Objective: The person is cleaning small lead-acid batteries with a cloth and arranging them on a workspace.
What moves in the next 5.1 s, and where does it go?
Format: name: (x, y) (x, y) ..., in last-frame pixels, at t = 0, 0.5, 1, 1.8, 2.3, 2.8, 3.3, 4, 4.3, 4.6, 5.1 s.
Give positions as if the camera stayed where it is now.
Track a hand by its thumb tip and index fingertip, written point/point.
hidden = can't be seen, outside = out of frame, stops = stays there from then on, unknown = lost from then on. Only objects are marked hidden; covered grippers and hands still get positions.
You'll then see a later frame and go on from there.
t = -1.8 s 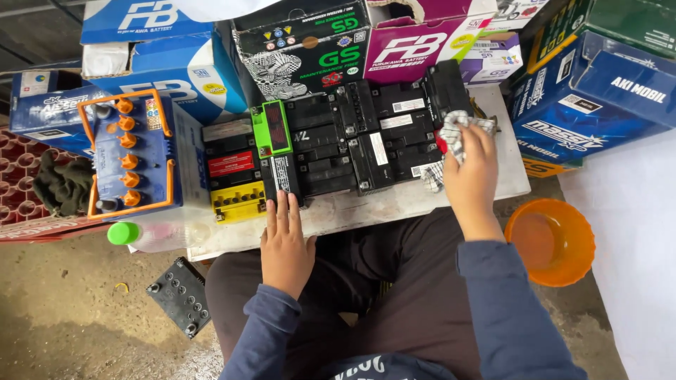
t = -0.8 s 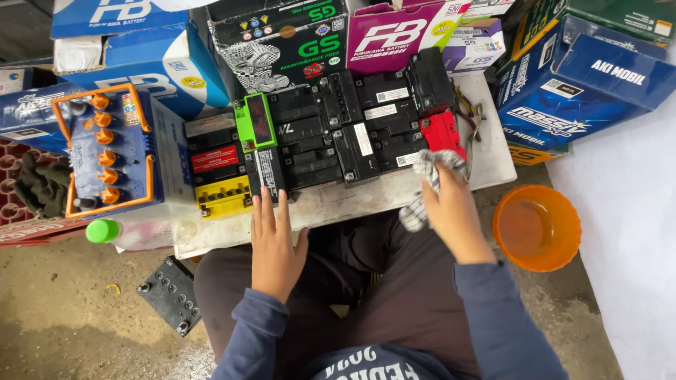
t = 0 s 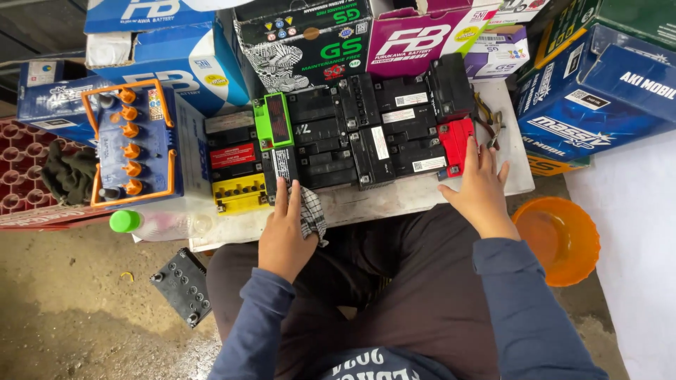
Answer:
black and white checkered cloth: (311, 214) (311, 216) (309, 218) (304, 250) (366, 255) (371, 141) (389, 152) (401, 166) (411, 197) (406, 194) (365, 241)
small black battery with red top: (456, 145) (457, 147) (482, 161) (373, 157) (372, 157) (361, 155) (367, 146) (369, 146) (374, 154) (369, 159) (323, 258)
left hand: (310, 239)/(297, 181) (311, 241)/(298, 183) (310, 242)/(297, 183) (312, 258)/(290, 218) (345, 242)/(345, 207) (392, 205)/(330, 129) (385, 186)/(338, 124) (390, 191)/(346, 125) (394, 191)/(348, 124) (385, 198)/(346, 126) (309, 272)/(321, 206)
right hand: (441, 190)/(472, 138) (438, 178)/(472, 132) (464, 185)/(507, 144) (370, 187)/(393, 144) (347, 292)/(370, 231) (387, 149)/(387, 123) (374, 171)/(363, 143) (395, 185)/(372, 164) (415, 206)/(403, 184) (408, 175)/(403, 188) (357, 257)/(361, 237)

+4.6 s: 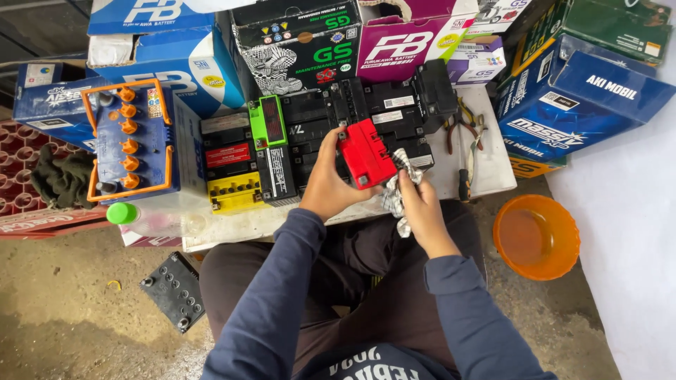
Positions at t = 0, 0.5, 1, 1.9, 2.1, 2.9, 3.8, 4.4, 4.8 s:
black and white checkered cloth: (400, 191) (363, 230) (350, 288) (341, 297) (343, 261) (343, 314) (348, 297) (342, 301) (345, 308)
small black battery with red top: (365, 155) (324, 246) (311, 282) (303, 278) (306, 280) (297, 289) stops
left hand: (381, 193)/(343, 125) (310, 260)/(320, 200) (299, 305)/(305, 222) (291, 299)/(293, 222) (294, 297)/(300, 222) (288, 318)/(287, 224) (292, 310)/(284, 226) (292, 307)/(284, 224) (296, 314)/(278, 226)
right hand: (402, 173)/(397, 186) (356, 246)/(359, 226) (346, 303)/(350, 287) (340, 312)/(345, 296) (343, 273)/(343, 255) (341, 336)/(342, 320) (346, 310)/(344, 288) (344, 318)/(344, 300) (349, 324)/(345, 310)

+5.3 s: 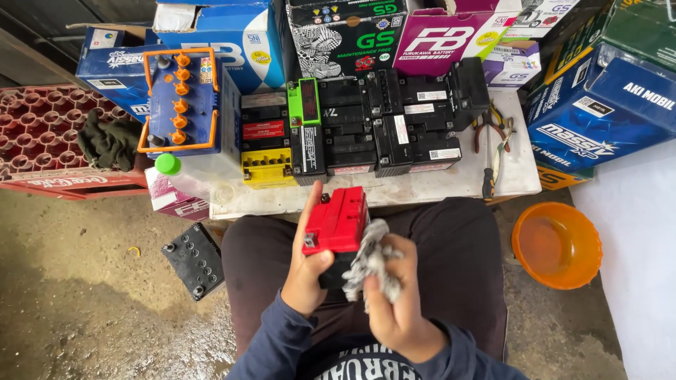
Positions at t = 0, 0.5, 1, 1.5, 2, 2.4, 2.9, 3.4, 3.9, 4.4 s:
black and white checkered cloth: (372, 261) (385, 254) (383, 249) (382, 252) (367, 259) (392, 206) (421, 225) (395, 213) (387, 219) (379, 227)
small black battery with red top: (335, 231) (342, 237) (340, 236) (340, 234) (334, 228) (349, 246) (367, 234) (341, 246) (340, 254) (319, 231)
left hand: (332, 255)/(318, 184) (340, 267)/(324, 186) (338, 265)/(323, 186) (335, 263)/(322, 182) (326, 255)/(318, 181) (322, 256)/(336, 190) (336, 228)/(329, 193) (316, 242)/(322, 197) (323, 258)/(323, 204) (302, 242)/(281, 197)
right hand: (372, 280)/(372, 259) (388, 268)/(381, 249) (385, 260)/(382, 241) (381, 265)/(377, 248) (367, 278)/(370, 260) (388, 214)/(389, 198) (414, 228)/(416, 204) (392, 234)/(394, 198) (393, 236)/(384, 200) (363, 265)/(361, 240)

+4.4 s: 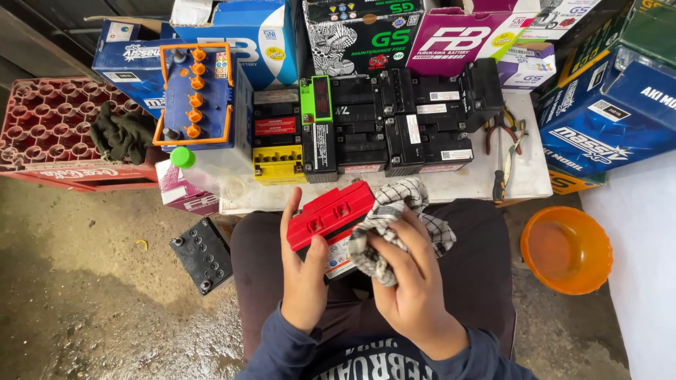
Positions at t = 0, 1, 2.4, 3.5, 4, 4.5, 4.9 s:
black and white checkered cloth: (393, 225) (406, 239) (367, 245) (344, 249) (346, 242) (354, 240) (414, 208)
small black battery with red top: (333, 227) (355, 245) (327, 268) (311, 256) (310, 248) (321, 238) (354, 239)
left hand: (316, 237)/(295, 192) (323, 223)/(330, 194) (303, 218)/(344, 218) (300, 211)/(345, 213) (309, 200)/(343, 204) (306, 204)/(358, 202) (319, 234)/(332, 193)
right hand: (376, 262)/(375, 236) (401, 253)/(413, 224) (368, 264)/(369, 218) (354, 271)/(350, 240) (358, 263)/(351, 228) (361, 263)/(363, 233) (412, 237)/(417, 225)

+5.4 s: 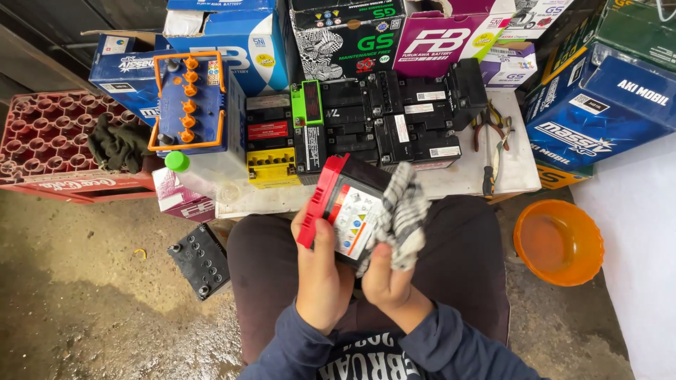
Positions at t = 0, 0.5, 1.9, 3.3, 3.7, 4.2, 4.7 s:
black and white checkered cloth: (400, 216) (386, 203) (378, 197) (371, 236) (384, 233) (387, 232) (384, 241)
small black battery with red top: (344, 208) (334, 208) (332, 202) (331, 271) (339, 257) (342, 245) (343, 256)
left hand: (318, 224)/(320, 198) (315, 220)/(314, 205) (316, 213)/(318, 203) (287, 225)/(337, 217) (293, 213)/(344, 213) (301, 210)/(337, 208) (306, 210)/(346, 212)
right hand: (378, 247)/(409, 219) (374, 230)/(399, 191) (367, 225)/(387, 182) (370, 278)/(382, 264) (373, 261)/(379, 225) (370, 252)/(380, 231) (387, 264)/(374, 245)

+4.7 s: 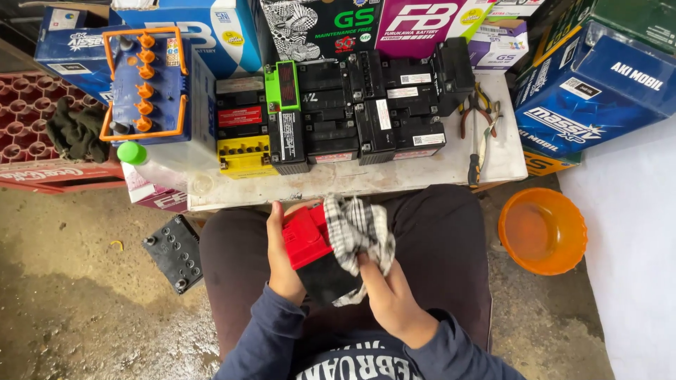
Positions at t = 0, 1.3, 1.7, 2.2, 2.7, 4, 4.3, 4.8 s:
black and white checkered cloth: (359, 235) (303, 314) (294, 332) (271, 358) (382, 262) (353, 233) (361, 221) (321, 212)
small black battery with red top: (316, 251) (261, 279) (261, 287) (253, 295) (266, 299) (298, 226) (304, 223) (285, 226)
left hand: (276, 204)/(320, 205) (240, 221)/(293, 226) (238, 225)/(290, 232) (235, 229)/(280, 242) (243, 227)/(290, 240) (264, 218)/(278, 192) (288, 230)/(263, 193) (319, 243)/(253, 191)
right hand: (361, 260)/(349, 239) (319, 338)/(301, 324) (303, 378)/(295, 351) outside/(272, 379) (383, 286)/(389, 281) (356, 259)/(361, 218) (363, 237)/(352, 215) (321, 247)/(323, 232)

